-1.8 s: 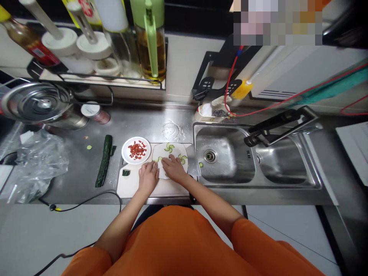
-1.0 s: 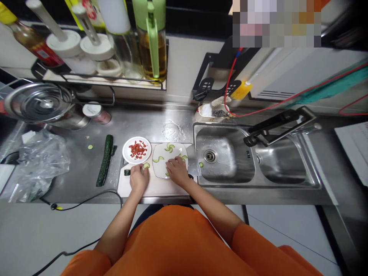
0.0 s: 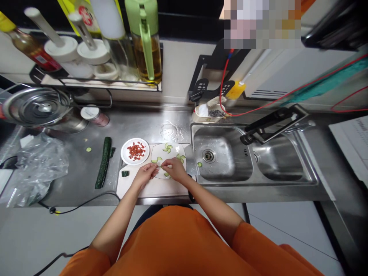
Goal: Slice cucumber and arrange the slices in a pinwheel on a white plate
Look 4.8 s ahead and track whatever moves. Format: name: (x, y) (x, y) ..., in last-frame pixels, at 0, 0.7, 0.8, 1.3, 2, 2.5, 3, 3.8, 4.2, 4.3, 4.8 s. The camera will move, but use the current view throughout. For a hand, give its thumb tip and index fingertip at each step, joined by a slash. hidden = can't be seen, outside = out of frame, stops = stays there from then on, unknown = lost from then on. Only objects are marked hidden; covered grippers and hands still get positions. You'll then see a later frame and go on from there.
thin half-moon cucumber slice: (158, 167) (156, 160) stops
left hand: (158, 164)/(158, 167) (154, 160)/(154, 158) (153, 159)/(154, 158) (153, 158)/(155, 156) (153, 157)/(155, 157) (154, 157)/(155, 156) (154, 157)/(156, 157) (154, 157)/(155, 157) (151, 157)/(152, 157) (149, 158)/(150, 157) (135, 163)/(136, 162)
right hand: (163, 167)/(161, 168) (161, 162)/(161, 161) (162, 162)/(161, 160) (163, 161)/(161, 161) (163, 160)/(161, 160) (163, 162)/(161, 163) (160, 166)/(159, 168) (160, 167)/(159, 168) (165, 164)/(162, 162) stops

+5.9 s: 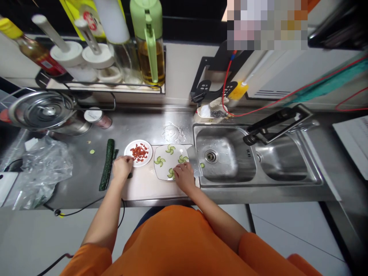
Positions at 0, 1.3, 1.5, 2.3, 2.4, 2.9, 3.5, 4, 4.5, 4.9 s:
small red chili piece: (133, 159) (160, 162) (160, 162) (159, 160) (160, 160) (160, 160) (161, 161) (161, 161) (161, 161) hidden
left hand: (131, 159)/(131, 159) (159, 161)/(158, 166) (160, 161)/(159, 166) (157, 161)/(158, 160) stops
right hand: (175, 171)/(173, 171) (164, 162)/(161, 160) (163, 161)/(161, 161) (161, 160)/(161, 162) (161, 161)/(161, 162) (165, 162)/(163, 162) (164, 166)/(163, 167) stops

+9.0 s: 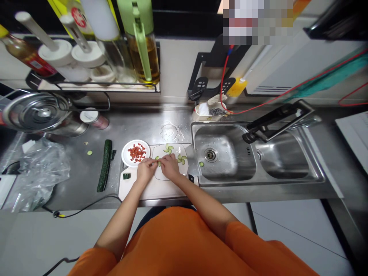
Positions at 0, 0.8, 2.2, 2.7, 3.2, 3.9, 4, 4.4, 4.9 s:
small red chili piece: hidden hidden hidden hidden hidden hidden (132, 160) (132, 160) (160, 158)
left hand: (156, 162)/(157, 161) (155, 162)/(157, 160) (153, 162)/(158, 160) (153, 162)/(157, 160) (130, 165)/(130, 162) (131, 161)/(130, 160) (131, 161)/(130, 160) (130, 160)/(130, 160) (158, 159)/(159, 159)
right hand: (162, 163)/(158, 161) (162, 163)/(159, 161) (161, 163)/(158, 161) (162, 163)/(159, 161) (168, 166)/(166, 167) (170, 170)/(168, 170) (170, 170)/(168, 170) (171, 168)/(169, 168) (163, 159)/(161, 157)

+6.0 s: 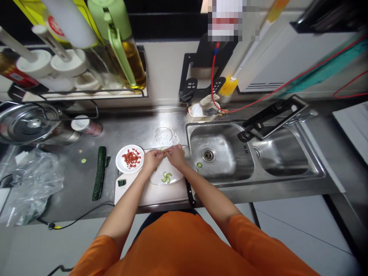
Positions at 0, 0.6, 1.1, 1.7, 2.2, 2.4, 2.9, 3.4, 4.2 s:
small red chili piece: hidden hidden hidden hidden hidden hidden (131, 166) (135, 164) (176, 165)
left hand: (163, 154)/(163, 153) (163, 152)/(162, 154) (162, 152)/(162, 154) (158, 153)/(158, 153) (136, 156)/(136, 155) (125, 166)/(126, 166) (129, 166)/(129, 167) (135, 163)/(134, 165) (176, 165)/(175, 169)
right hand: (167, 152)/(164, 152) (168, 154)/(165, 152) (168, 154)/(164, 154) (168, 154)/(164, 153) (169, 157)/(166, 155) (168, 166)/(165, 165) (164, 175)/(163, 175) (169, 175)/(167, 175) (179, 166)/(178, 167)

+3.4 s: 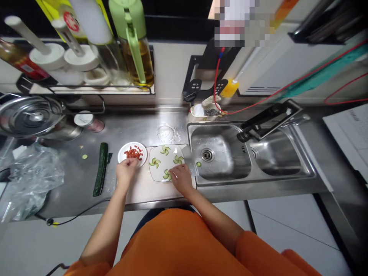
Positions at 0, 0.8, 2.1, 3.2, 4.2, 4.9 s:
small red chili piece: (138, 160) (179, 162) stops
small red chili piece: hidden hidden hidden hidden (140, 161) (168, 172)
left hand: (138, 160)/(137, 161) (178, 162)/(176, 166) (176, 162)/(179, 159) (152, 161)/(153, 159) (140, 163)/(139, 162) (166, 174)/(167, 174)
right hand: (171, 172)/(169, 172) (181, 164)/(180, 165) (182, 161)/(181, 163) (177, 164)/(176, 165) (175, 167)/(173, 168) (171, 172)/(170, 173)

